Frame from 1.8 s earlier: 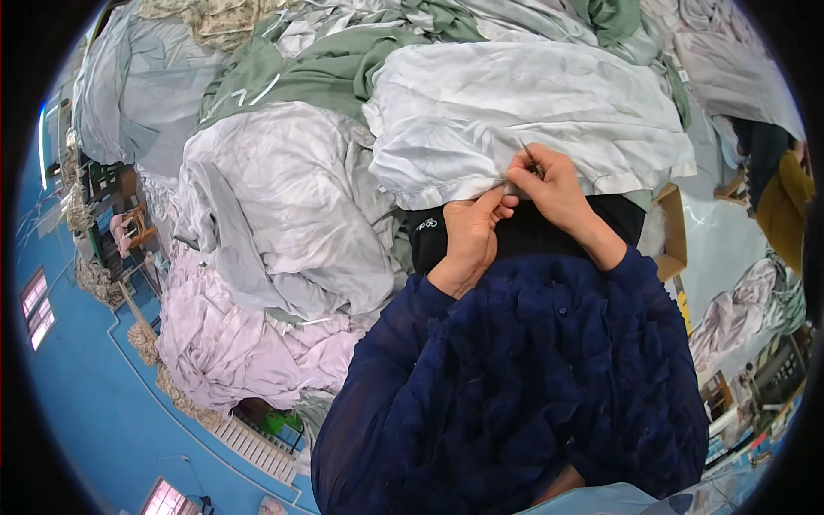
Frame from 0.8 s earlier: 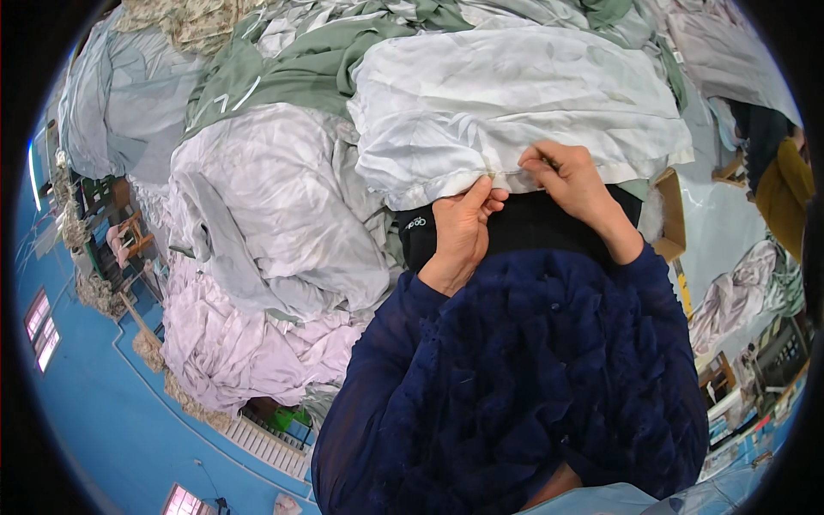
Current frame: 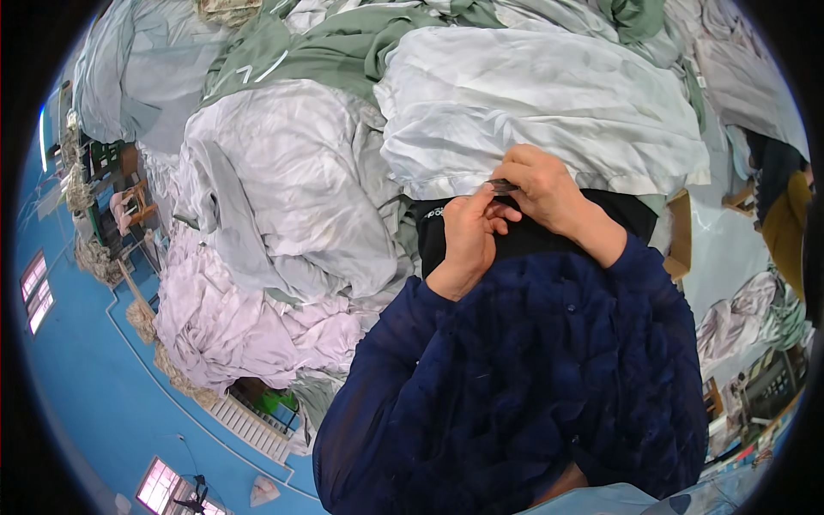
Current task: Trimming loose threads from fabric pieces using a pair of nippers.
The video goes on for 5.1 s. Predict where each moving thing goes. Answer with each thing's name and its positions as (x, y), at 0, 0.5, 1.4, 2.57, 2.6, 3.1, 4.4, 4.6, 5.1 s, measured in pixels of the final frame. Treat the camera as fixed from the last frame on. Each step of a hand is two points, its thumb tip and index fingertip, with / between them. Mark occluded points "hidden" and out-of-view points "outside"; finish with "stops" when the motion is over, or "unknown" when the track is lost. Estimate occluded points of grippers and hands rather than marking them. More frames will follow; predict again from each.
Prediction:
black thread nippers: (503, 187) (525, 147) (718, 246) (539, 146) (540, 146) (705, 236) (549, 173) (557, 166) (553, 177)
left hand: (486, 185)/(505, 192) (489, 180)/(505, 194) (484, 180)/(490, 193) (494, 177)/(498, 188) (492, 177)/(496, 188) (479, 178)/(485, 184) (519, 178)/(520, 177) (522, 180)/(522, 174) (526, 181)/(525, 174)
right hand: (507, 184)/(496, 173) (506, 159)/(510, 166) (711, 242)/(711, 241) (520, 166)/(523, 164) (522, 166)/(524, 164) (697, 230)/(696, 229) (539, 177)/(546, 173) (538, 174)/(542, 177) (546, 177)/(543, 167)

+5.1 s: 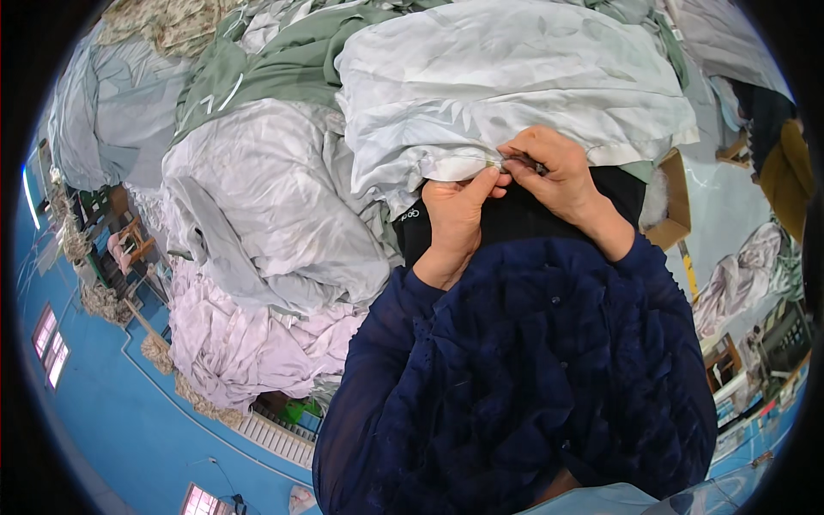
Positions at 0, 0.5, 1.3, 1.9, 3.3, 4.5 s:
black thread nippers: (523, 160) (522, 167) (513, 170) stops
right hand: (516, 161)/(510, 151) (511, 173)/(517, 166) (523, 183)/(513, 152) (513, 179)/(509, 157) (507, 175)/(503, 151) (514, 176)/(508, 154)

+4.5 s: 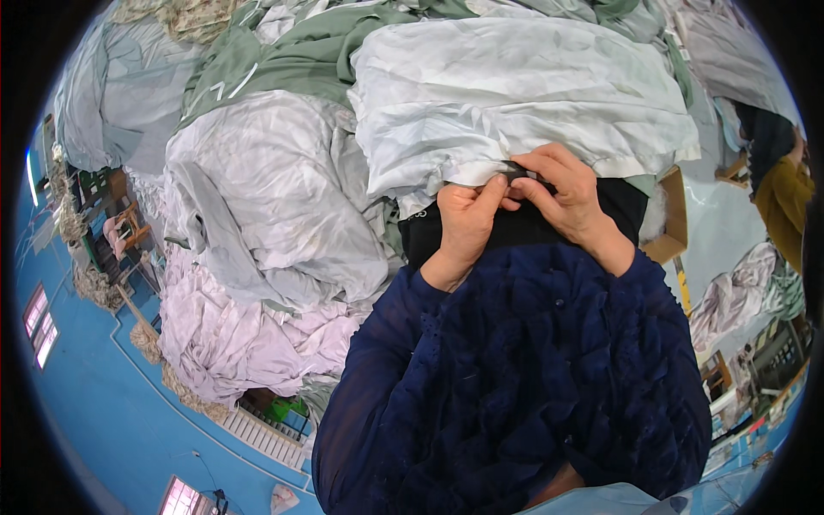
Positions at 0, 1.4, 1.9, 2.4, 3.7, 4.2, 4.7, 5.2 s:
black thread nippers: (519, 173) (514, 166) (527, 154) (539, 143) (565, 147) (542, 178) (540, 178) hidden
left hand: (501, 176)/(513, 171) (506, 179)/(518, 177) (507, 180)/(518, 177) (504, 179)/(513, 174) (497, 172)/(502, 168) stops

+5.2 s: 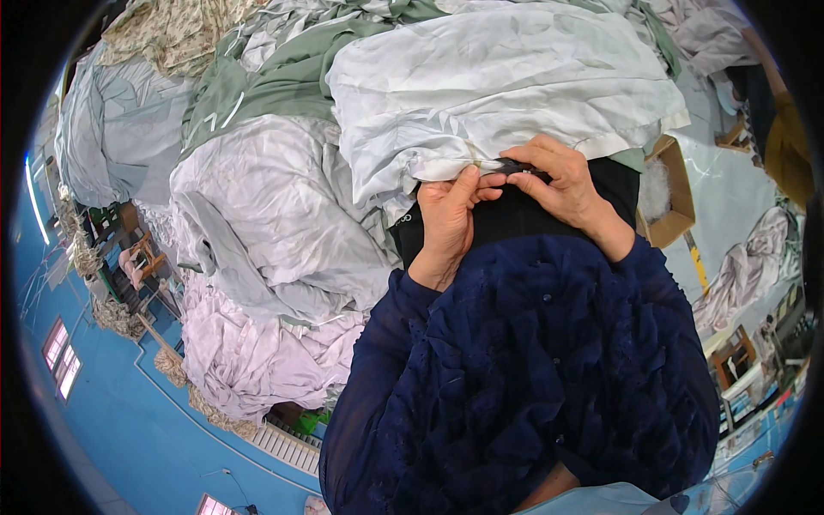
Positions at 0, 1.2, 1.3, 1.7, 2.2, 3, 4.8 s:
black thread nippers: hidden (515, 166) (516, 166) (519, 165) (519, 165) (528, 155) (508, 167)

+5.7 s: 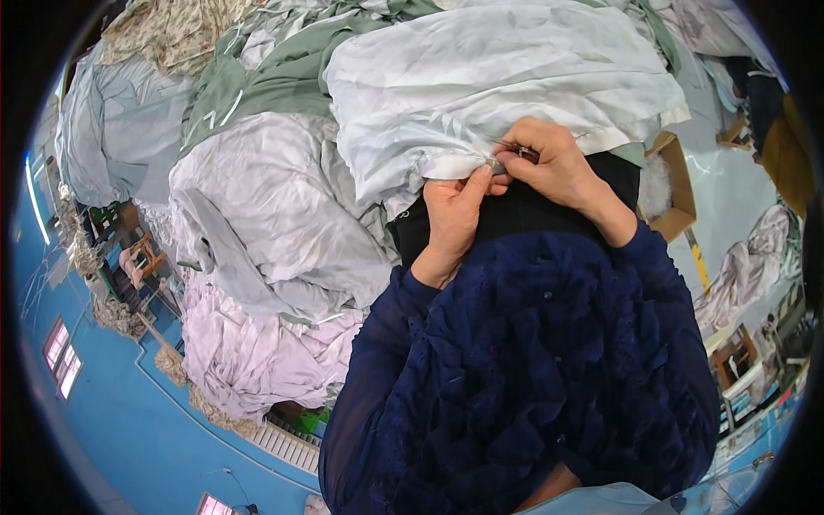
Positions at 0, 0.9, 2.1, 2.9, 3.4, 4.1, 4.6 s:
white leaf-patterned fabric piece: (497, 86) (496, 85) (496, 89) (500, 86) (476, 86) (470, 82) (477, 85)
black thread nippers: (518, 151) (525, 159) (523, 141) (594, 142) (574, 145) (595, 121) (555, 145)
left hand: (486, 168)/(491, 156) (489, 166)/(492, 159) (493, 167)/(497, 159) (475, 163)/(477, 154) (444, 163)/(451, 160) (353, 179)/(362, 174) (367, 174)/(368, 160)
right hand: (511, 157)/(506, 147) (529, 167)/(519, 145) (514, 156)/(509, 142) (575, 138)/(571, 117) (566, 145)/(540, 119) (590, 122)/(565, 92) (563, 148)/(537, 128)

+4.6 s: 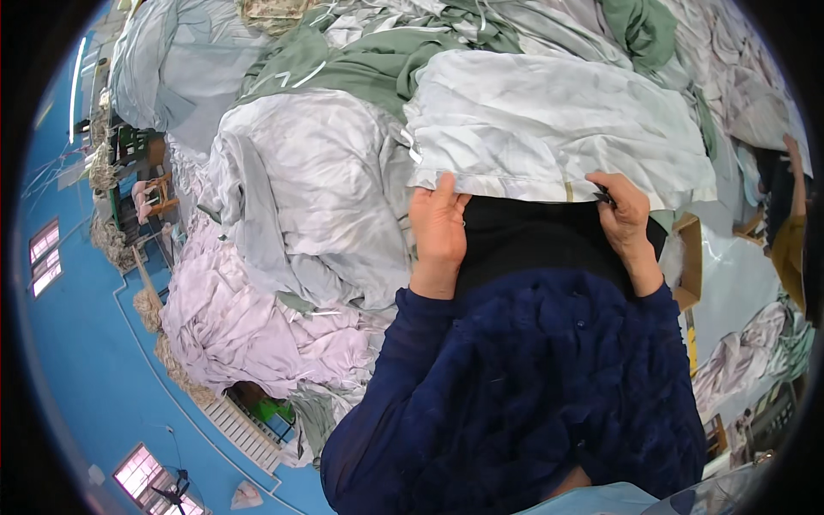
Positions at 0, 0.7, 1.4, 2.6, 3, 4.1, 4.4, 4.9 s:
white leaf-patterned fabric piece: (558, 126) (560, 129) (557, 132) (561, 136) (565, 134) (583, 142) (586, 139) (575, 138)
black thread nippers: (605, 196) (535, 183) (563, 163) (629, 247) (605, 150) (719, 290) (721, 299) (723, 281)
left hand: (439, 173)/(440, 161) (508, 188)/(512, 177) (508, 188)/(513, 181) (504, 186)/(511, 179) (511, 186)/(516, 176) (426, 167)/(436, 158) (437, 160)/(449, 153) (447, 164)/(454, 150)
right hand: (610, 201)/(594, 177) (531, 189)/(529, 168) (541, 170)/(545, 177) (612, 252)/(612, 250) (585, 151)/(575, 161) (712, 288)/(714, 279) (715, 293)/(713, 296) (718, 265)/(712, 274)

